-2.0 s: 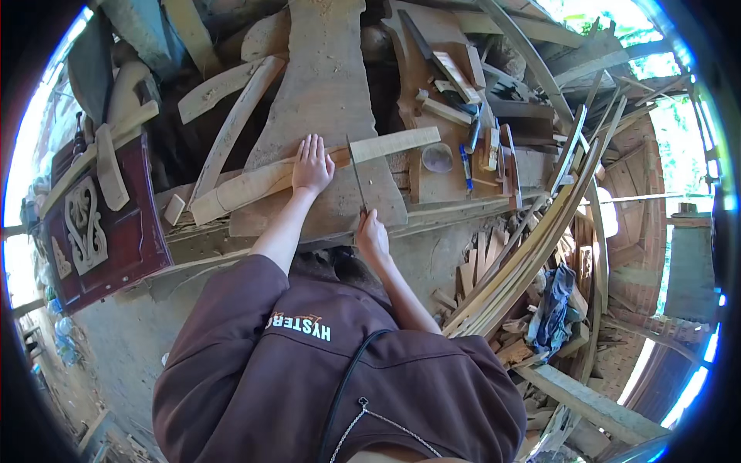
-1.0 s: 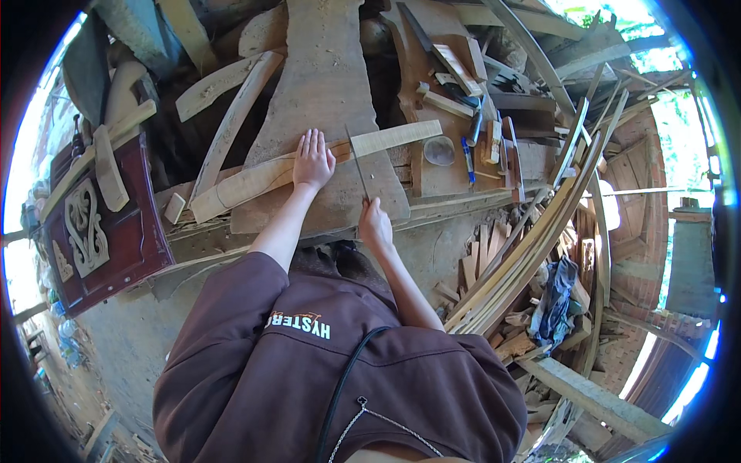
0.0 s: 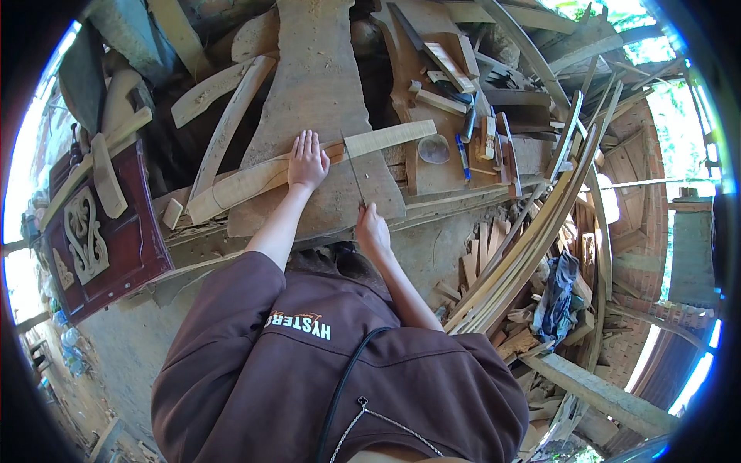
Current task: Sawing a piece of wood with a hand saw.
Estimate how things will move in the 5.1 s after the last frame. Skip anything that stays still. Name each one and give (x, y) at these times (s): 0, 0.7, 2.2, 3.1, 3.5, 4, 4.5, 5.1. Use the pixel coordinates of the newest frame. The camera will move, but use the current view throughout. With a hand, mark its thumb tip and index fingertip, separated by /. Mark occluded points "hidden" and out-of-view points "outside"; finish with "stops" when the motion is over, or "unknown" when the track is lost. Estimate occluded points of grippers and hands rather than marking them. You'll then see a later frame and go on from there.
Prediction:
hand saw with wooden handle: (357, 181) (349, 168) (352, 165) (353, 176) (357, 186) (352, 190) (354, 185) (350, 162)
right hand: (362, 210)/(368, 215) (352, 194)/(358, 201) (358, 195)/(364, 199) (359, 209)/(364, 211) (361, 222)/(366, 224) (357, 225)/(362, 229) (357, 215)/(362, 220) (355, 200)/(360, 202)

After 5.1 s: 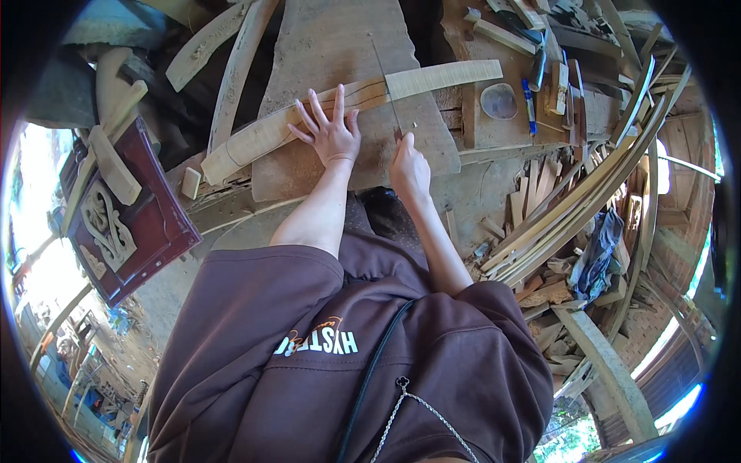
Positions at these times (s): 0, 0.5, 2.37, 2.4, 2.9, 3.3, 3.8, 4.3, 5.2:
hand saw with wooden handle: (391, 104) (393, 106) (398, 113) (398, 117) (394, 114) (394, 101) (398, 113) (400, 122) (402, 120)

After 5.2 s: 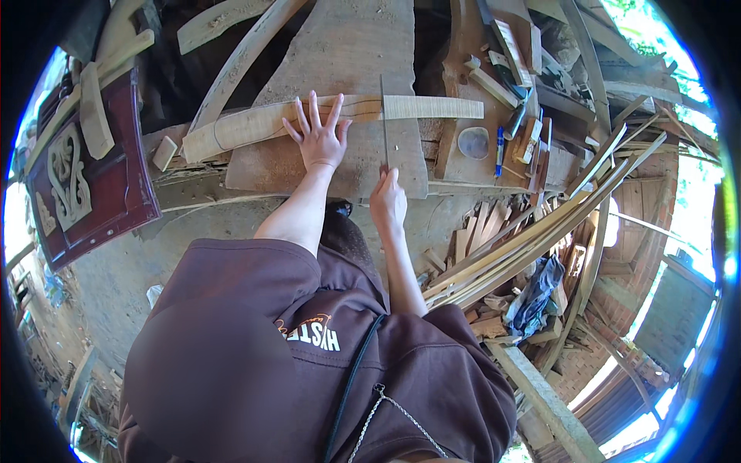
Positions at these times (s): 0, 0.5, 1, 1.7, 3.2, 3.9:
hand saw with wooden handle: (384, 140) (385, 151) (384, 139) (381, 135) (381, 134) (382, 123)
right hand: (382, 175)/(388, 179) (381, 187)/(386, 190) (383, 175)/(388, 178) (381, 170)/(386, 174) (379, 170)/(385, 174) (380, 159)/(385, 162)

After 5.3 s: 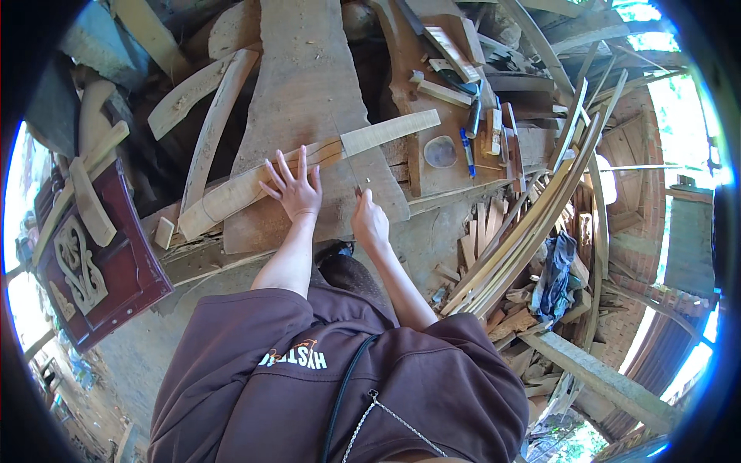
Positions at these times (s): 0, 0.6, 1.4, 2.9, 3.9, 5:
hand saw with wooden handle: (351, 169) (351, 163) (358, 181) (355, 167) (354, 162) (360, 184)
right hand: (359, 200)/(364, 202) (360, 199)/(366, 200) (365, 213)/(371, 215) (360, 201)/(365, 205) (362, 196)/(367, 198) (366, 217)/(373, 219)

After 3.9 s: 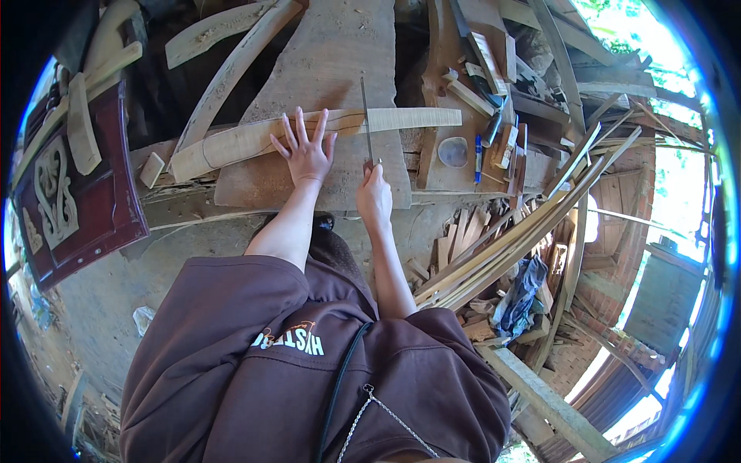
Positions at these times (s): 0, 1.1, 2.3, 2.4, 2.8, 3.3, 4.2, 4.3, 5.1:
hand saw with wooden handle: (368, 138) (369, 162) (396, 169) (388, 169) (367, 160) (364, 151) (365, 154) (367, 170) (364, 147)
right hand: (368, 174)/(372, 177) (368, 196)/(372, 199) (394, 206)/(396, 211) (391, 207)/(394, 213) (370, 194)/(373, 199) (363, 183)/(366, 187) (364, 187)/(367, 191) (367, 200)/(370, 205) (364, 179)/(366, 183)

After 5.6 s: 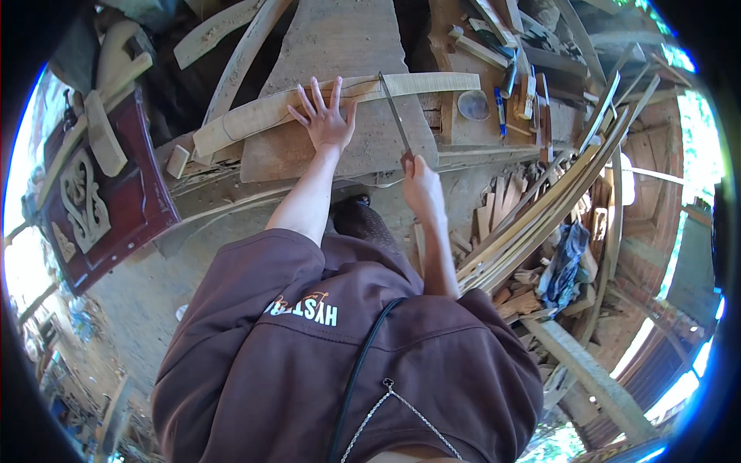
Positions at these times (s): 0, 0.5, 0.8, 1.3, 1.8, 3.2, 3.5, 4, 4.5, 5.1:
hand saw with wooden handle: (401, 131) (403, 135) (414, 144) (415, 153) (426, 125) (399, 134) (403, 145) (403, 149) (403, 156) (400, 139)
curved pale wood piece with pencil marks: (332, 95) (338, 100) (345, 118) (347, 127) (348, 123) (358, 124) (357, 123) (361, 120) stops
left hand: (355, 103)/(341, 79) (342, 113)/(342, 82) (348, 130)/(343, 97) (354, 140)/(353, 108) (359, 135)/(352, 105) (369, 136)/(368, 110) stops
right hand: (410, 162)/(414, 169) (415, 172)/(415, 172) (429, 186)/(429, 184) (429, 183)/(429, 181) (429, 166)/(435, 171) (401, 171)/(405, 168) (404, 185)/(408, 183) (402, 185)/(406, 185) (405, 194)/(410, 193) (402, 174)/(405, 172)

